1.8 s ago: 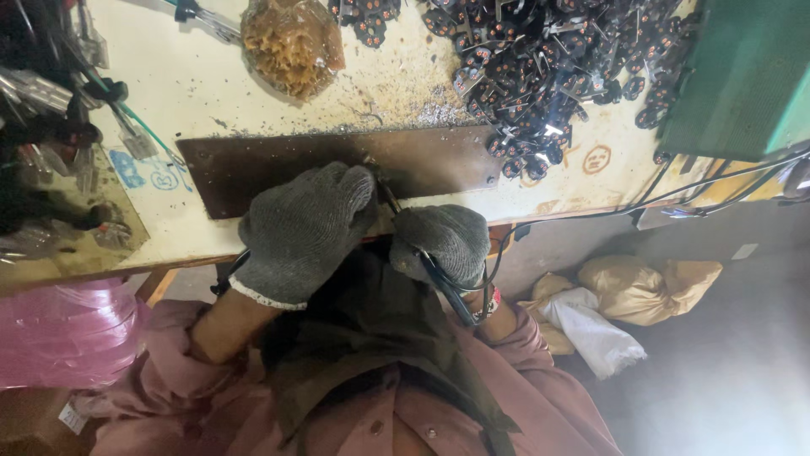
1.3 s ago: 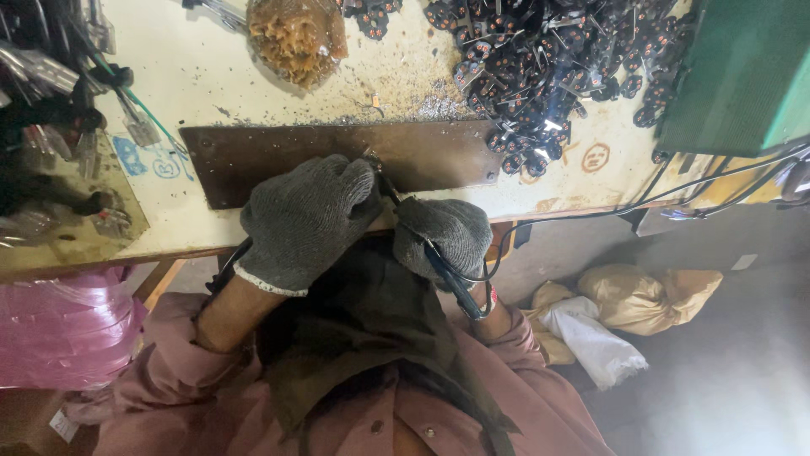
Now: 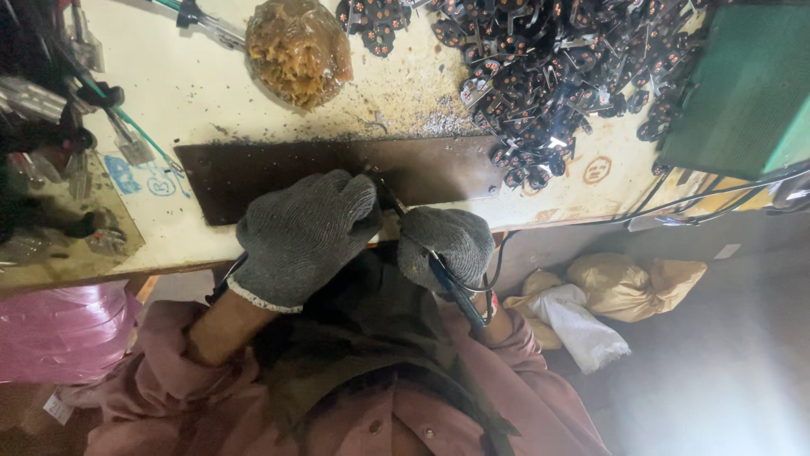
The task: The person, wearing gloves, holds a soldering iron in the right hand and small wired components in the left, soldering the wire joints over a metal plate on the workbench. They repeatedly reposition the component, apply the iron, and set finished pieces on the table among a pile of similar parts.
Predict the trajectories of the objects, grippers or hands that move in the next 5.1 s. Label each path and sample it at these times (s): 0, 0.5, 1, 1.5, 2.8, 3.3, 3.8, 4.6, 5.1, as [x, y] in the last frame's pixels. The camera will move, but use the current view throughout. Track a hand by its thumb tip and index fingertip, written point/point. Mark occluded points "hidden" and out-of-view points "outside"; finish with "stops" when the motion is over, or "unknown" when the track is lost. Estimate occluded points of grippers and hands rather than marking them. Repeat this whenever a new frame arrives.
soldering iron: [438, 266] [502, 268] [468, 254] [451, 235] [452, 233] [448, 227] [457, 245] [458, 238] [468, 233]
black cable with colored wires and round connector: [299, 231] [277, 249] [288, 241] [296, 240] [314, 226] [317, 227] [316, 234] [323, 248] [201, 99]
left hand: [374, 221]/[362, 202] [352, 213]/[340, 204] [359, 206]/[340, 213] [373, 212]/[347, 196] [352, 221]/[353, 202] [360, 224]/[355, 208] [358, 218]/[357, 220] [373, 230]/[360, 216] [249, 67]/[230, 74]
right hand: [409, 227]/[414, 222] [505, 245]/[482, 216] [426, 227]/[425, 206] [403, 206]/[405, 182] [412, 212]/[427, 193] [388, 209]/[393, 200] [389, 223]/[390, 210] [401, 214]/[417, 196] [420, 197]/[432, 180]

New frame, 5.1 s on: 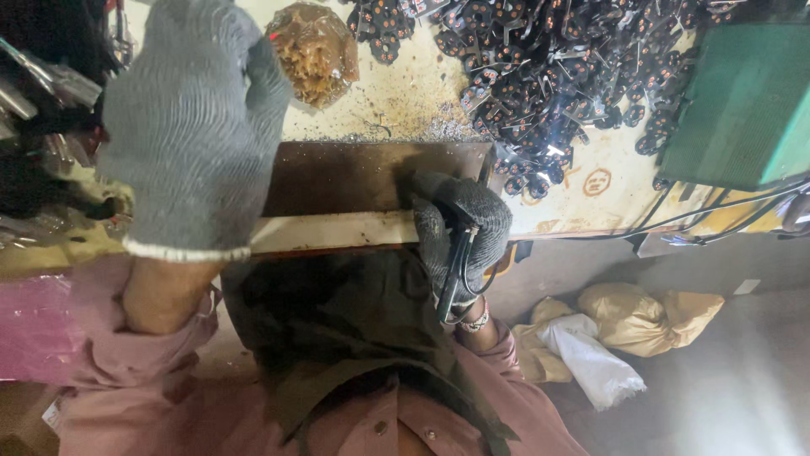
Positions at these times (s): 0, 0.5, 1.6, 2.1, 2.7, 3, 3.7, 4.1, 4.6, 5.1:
soldering iron: [466, 238] [429, 235] [426, 230] [431, 269] [424, 272] [427, 268] [430, 257] [432, 260] [432, 265] [425, 268]
black cable with colored wires and round connector: [215, 95] [322, 243] [298, 230] stops
left hand: [261, 68]/[243, 73] [362, 241]/[360, 226] [365, 203]/[357, 188] [359, 202]/[353, 192] [364, 211]/[359, 195] [364, 209]/[355, 199] [360, 208]/[359, 195] [358, 214]/[356, 194] [355, 210]/[354, 195] [362, 198]/[353, 197]
right hand: [419, 202]/[431, 186] [394, 222]/[400, 195] [380, 206]/[385, 175] [403, 255]/[405, 238] [398, 242]/[402, 234] [398, 245]/[404, 234] [401, 226]/[406, 223] [401, 239]/[406, 232] [397, 252]/[404, 236] [394, 245]/[402, 234]

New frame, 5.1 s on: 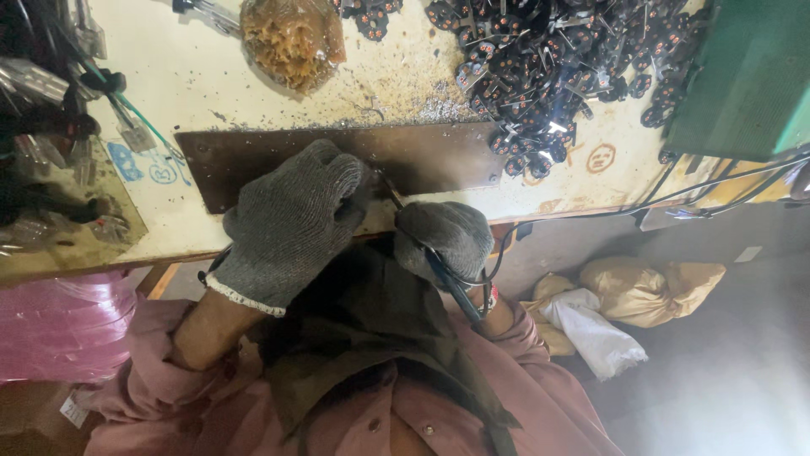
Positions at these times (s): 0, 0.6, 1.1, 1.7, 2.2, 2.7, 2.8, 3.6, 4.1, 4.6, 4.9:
soldering iron: [430, 253] [434, 244] [462, 220] [451, 230] [388, 232] [469, 223] [491, 228] [448, 216] [483, 241] stops
black cable with colored wires and round connector: [294, 223] [295, 223] [260, 224] [260, 224] [258, 223] [292, 229] [302, 228] [306, 230] [350, 275] [360, 293] [363, 293]
small round black connector with metal bracket: hidden hidden hidden [417, 150] [404, 138] stops
left hand: [362, 184]/[353, 184] [358, 182]/[350, 179] [328, 183]/[320, 183] [318, 181]/[311, 183] [319, 185]/[311, 184] [359, 197]/[352, 192] [372, 200]/[365, 193] [370, 211]/[365, 187] [402, 274]/[393, 253] [411, 304]/[405, 274] [410, 305]/[405, 276]
right hand: [398, 231]/[405, 220] [405, 228]/[412, 213] [458, 199]/[450, 202] [428, 206]/[419, 186] [395, 204]/[387, 181] [430, 213]/[448, 191] [441, 198]/[463, 180] [391, 193]/[423, 177] [435, 285]/[476, 220] [408, 296]/[441, 226] [429, 292]/[471, 211]

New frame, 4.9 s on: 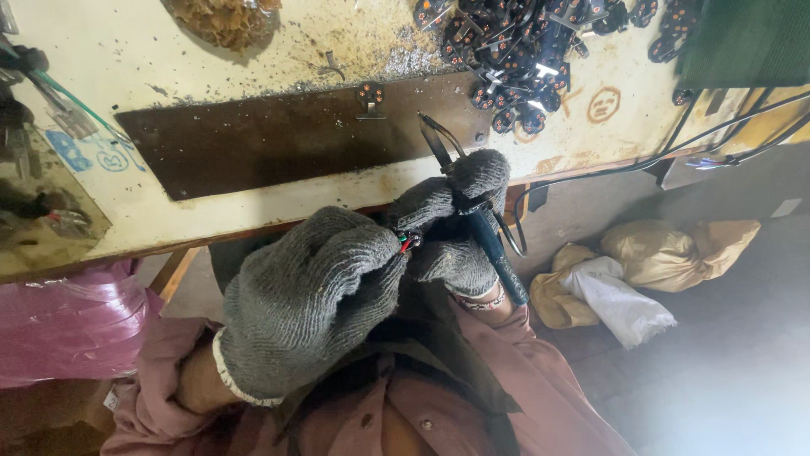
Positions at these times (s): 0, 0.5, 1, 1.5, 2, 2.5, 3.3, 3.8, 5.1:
soldering iron: [473, 209] [494, 161] [495, 167] [477, 164] [504, 184] [484, 233] [437, 199] [442, 215] [441, 198]
black cable with colored wires and round connector: [344, 272] [339, 197] hidden hidden hidden hidden hidden hidden hidden
black cable with colored wires: outside outside outside outside [325, 195] [328, 200] [305, 219] [294, 217] [306, 220]
left hand: [394, 282]/[383, 250] [333, 239]/[316, 190] [314, 23]/outside outside [259, 260]/[258, 200] [289, 218]/[300, 190] [333, 212]/[333, 191] [328, 209]/[314, 191] [339, 205]/[343, 194]
right hand: [418, 267]/[461, 176] [428, 164]/[469, 115] [444, 135]/[486, 77] [424, 146]/[456, 122] [482, 159]/[488, 112] [454, 188]/[468, 174] [364, 208]/[365, 182] [364, 206]/[374, 191] [369, 204]/[385, 178]

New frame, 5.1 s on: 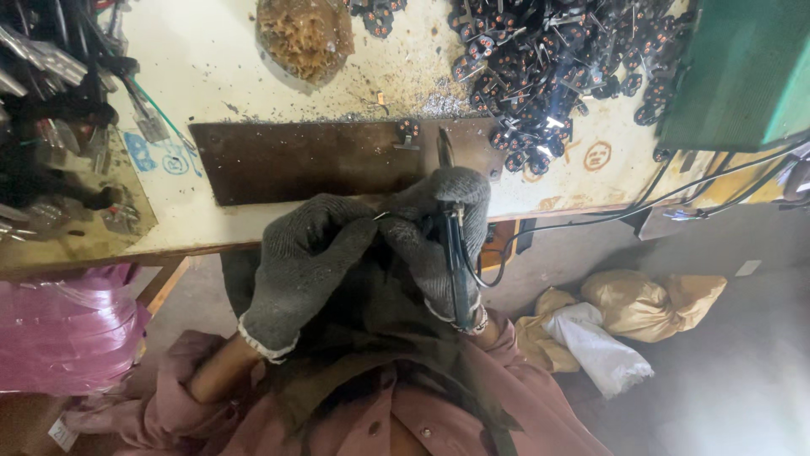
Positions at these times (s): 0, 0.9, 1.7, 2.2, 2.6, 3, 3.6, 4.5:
soldering iron: [453, 228] [429, 200] [436, 243] [441, 244] [437, 237] [433, 241] [486, 204] [435, 240]
black cable with colored wires: [329, 238] [308, 197] [309, 208] [318, 212] [313, 210] stops
small round black connector with metal bracket: [408, 130] [375, 157] [372, 151] [380, 158] [373, 154] stops
left hand: [363, 226]/[367, 217] [341, 181]/[332, 167] [366, 173]/[356, 161] [372, 178]/[366, 165] [373, 180]/[365, 167] [373, 176]/[363, 169] stops
right hand: [386, 229]/[404, 206] [381, 179]/[398, 155] [400, 213]/[413, 197] [403, 220]/[410, 205] [405, 219]/[410, 206] [401, 219]/[409, 204] [469, 198]/[468, 163] [408, 207]/[411, 199]

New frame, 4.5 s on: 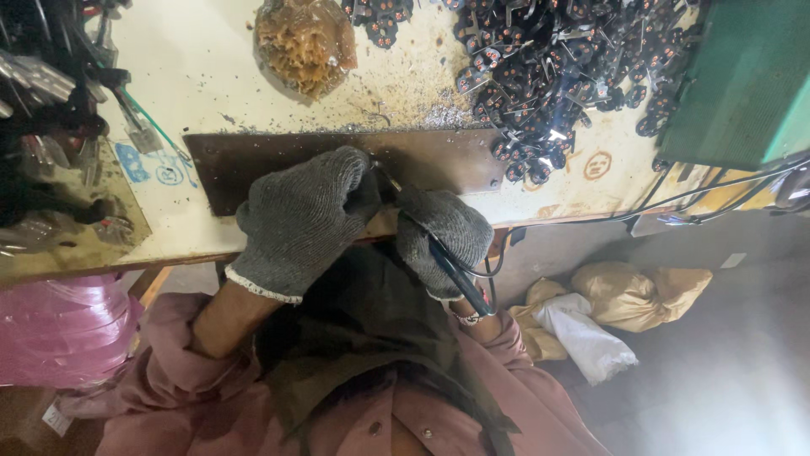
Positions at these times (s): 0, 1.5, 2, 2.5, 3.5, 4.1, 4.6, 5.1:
soldering iron: [434, 246] [385, 241] [448, 232] [446, 230] [446, 223] [475, 222] [430, 226] [428, 216]
black cable with colored wires: [309, 215] [308, 213] [314, 216] [315, 216] [314, 218] [202, 119] [284, 219] [308, 224]
small round black connector with metal bracket: [372, 161] [368, 156] [368, 157] [368, 157] [353, 159] [195, 11] [324, 163] [369, 175]
left hand: [370, 182]/[359, 177] [368, 183]/[355, 176] [369, 176]/[349, 178] [369, 169]/[350, 176] [363, 216]/[361, 197] [251, 93]/[243, 95] [328, 207]/[326, 195] [349, 210]/[362, 189]
right hand: [407, 212]/[411, 204] [372, 215]/[363, 196] [383, 209]/[394, 196] [382, 212]/[393, 197] [392, 202]/[425, 178] [427, 197]/[477, 182] [385, 204]/[402, 175] [385, 199]/[392, 170]

